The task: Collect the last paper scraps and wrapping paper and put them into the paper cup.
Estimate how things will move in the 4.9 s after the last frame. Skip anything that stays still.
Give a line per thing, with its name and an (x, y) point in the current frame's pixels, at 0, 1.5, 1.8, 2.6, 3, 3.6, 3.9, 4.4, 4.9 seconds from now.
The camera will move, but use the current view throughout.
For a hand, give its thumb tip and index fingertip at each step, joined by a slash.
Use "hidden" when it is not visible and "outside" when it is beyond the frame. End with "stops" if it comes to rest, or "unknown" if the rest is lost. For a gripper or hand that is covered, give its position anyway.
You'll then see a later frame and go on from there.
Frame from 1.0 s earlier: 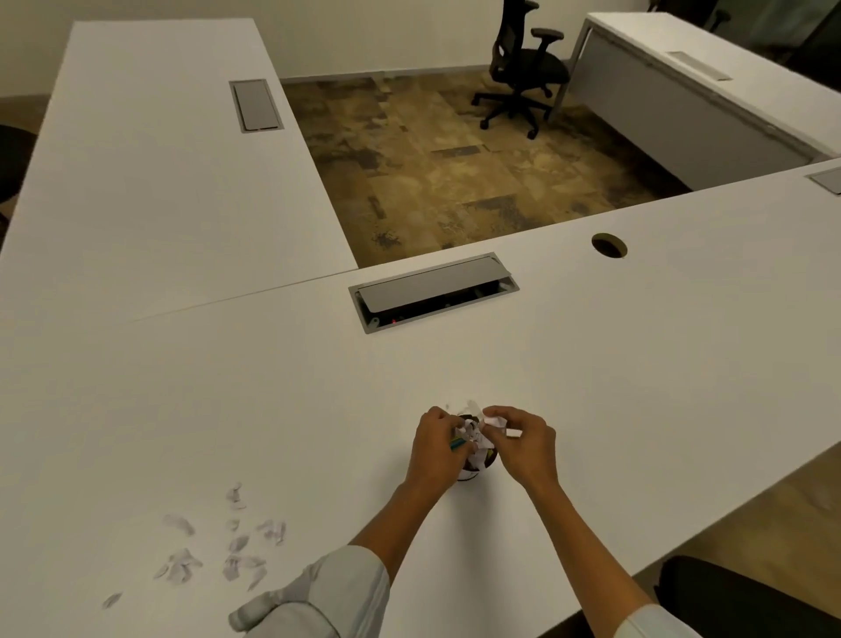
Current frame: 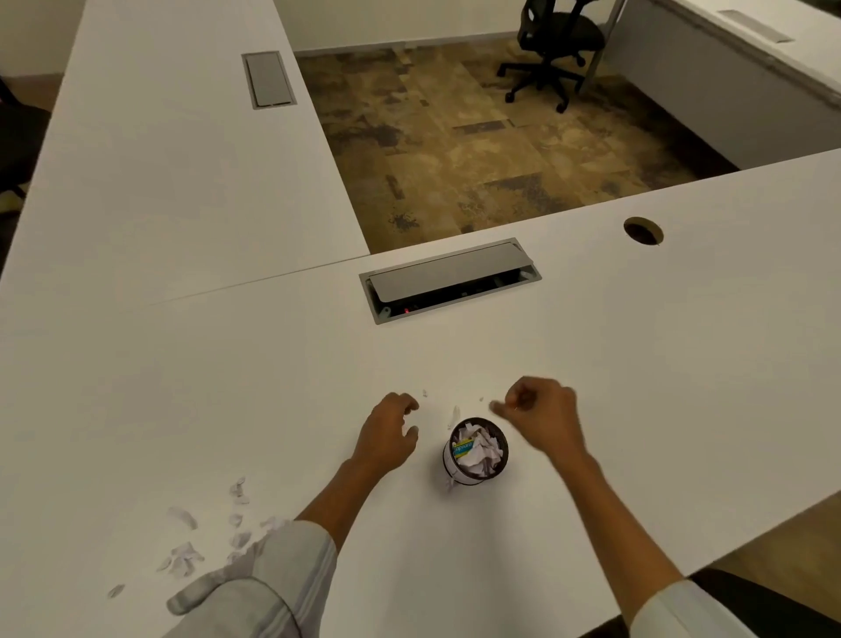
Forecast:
pile of white paper scraps: (217, 535) (217, 535) (217, 535) (217, 535) (217, 535) (217, 535) (217, 535) (209, 548) (211, 577)
left hand: (416, 428)/(416, 407) (457, 424)/(457, 419) (442, 413)/(446, 386) (369, 488)/(387, 477) (441, 453)/(442, 434) (283, 558)/(257, 517) (184, 627)/(120, 585) (166, 600)/(124, 529) (181, 607)/(187, 535)
right hand: (493, 409)/(510, 412) (493, 435)/(494, 434) (516, 434)/(523, 433) (463, 575)/(451, 539) (480, 474)/(476, 456) (390, 541)/(382, 507) (289, 582)/(306, 512) (233, 538)/(239, 493) (211, 603)/(203, 539)

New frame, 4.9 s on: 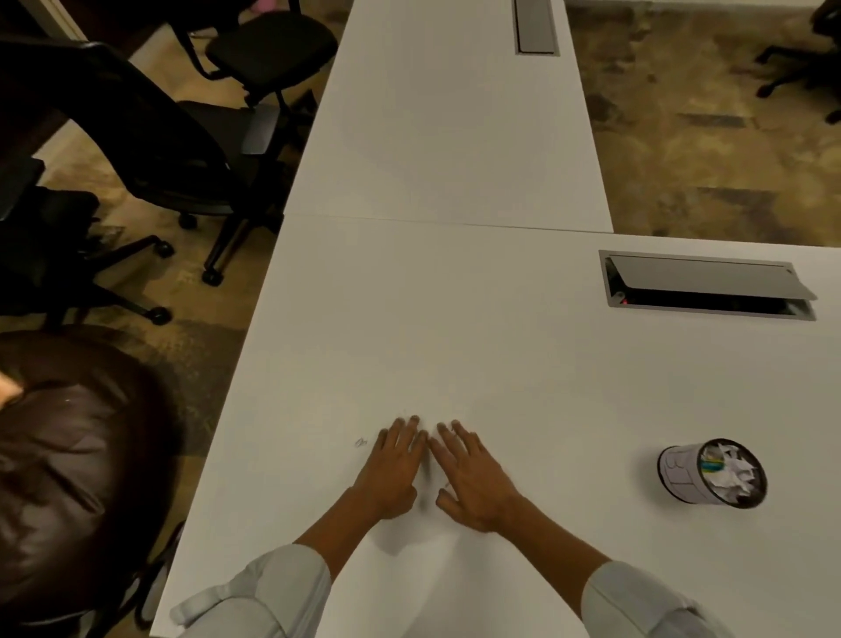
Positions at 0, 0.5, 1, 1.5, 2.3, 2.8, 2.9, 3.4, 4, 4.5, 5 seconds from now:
pile of white paper scraps: (427, 467) (434, 495) (613, 480) (751, 470) (716, 465) (732, 475) stops
few tiny paper scraps: (360, 442) (360, 442) (360, 442) (360, 442) (360, 442) (360, 442) (360, 442) (347, 438) (394, 479) (411, 516) (507, 495)
left hand: (407, 480)/(422, 426) (403, 538)/(410, 524) (575, 482)/(572, 478) (752, 462)/(757, 457) (627, 437)/(652, 436) (471, 405)/(484, 401) (441, 405)/(452, 401) (379, 485)/(363, 435) (389, 531)/(402, 485) (399, 594)/(408, 566) (513, 503)/(524, 501)
right hand: (438, 489)/(434, 435) (475, 542)/(460, 520) (655, 478)/(654, 466) (766, 460)/(767, 456) (742, 475)/(717, 473) (740, 450)/(751, 453) (686, 441)/(697, 444) (477, 523)/(482, 492) (466, 467)/(455, 436) (471, 573)/(459, 551) (594, 509)/(595, 504)

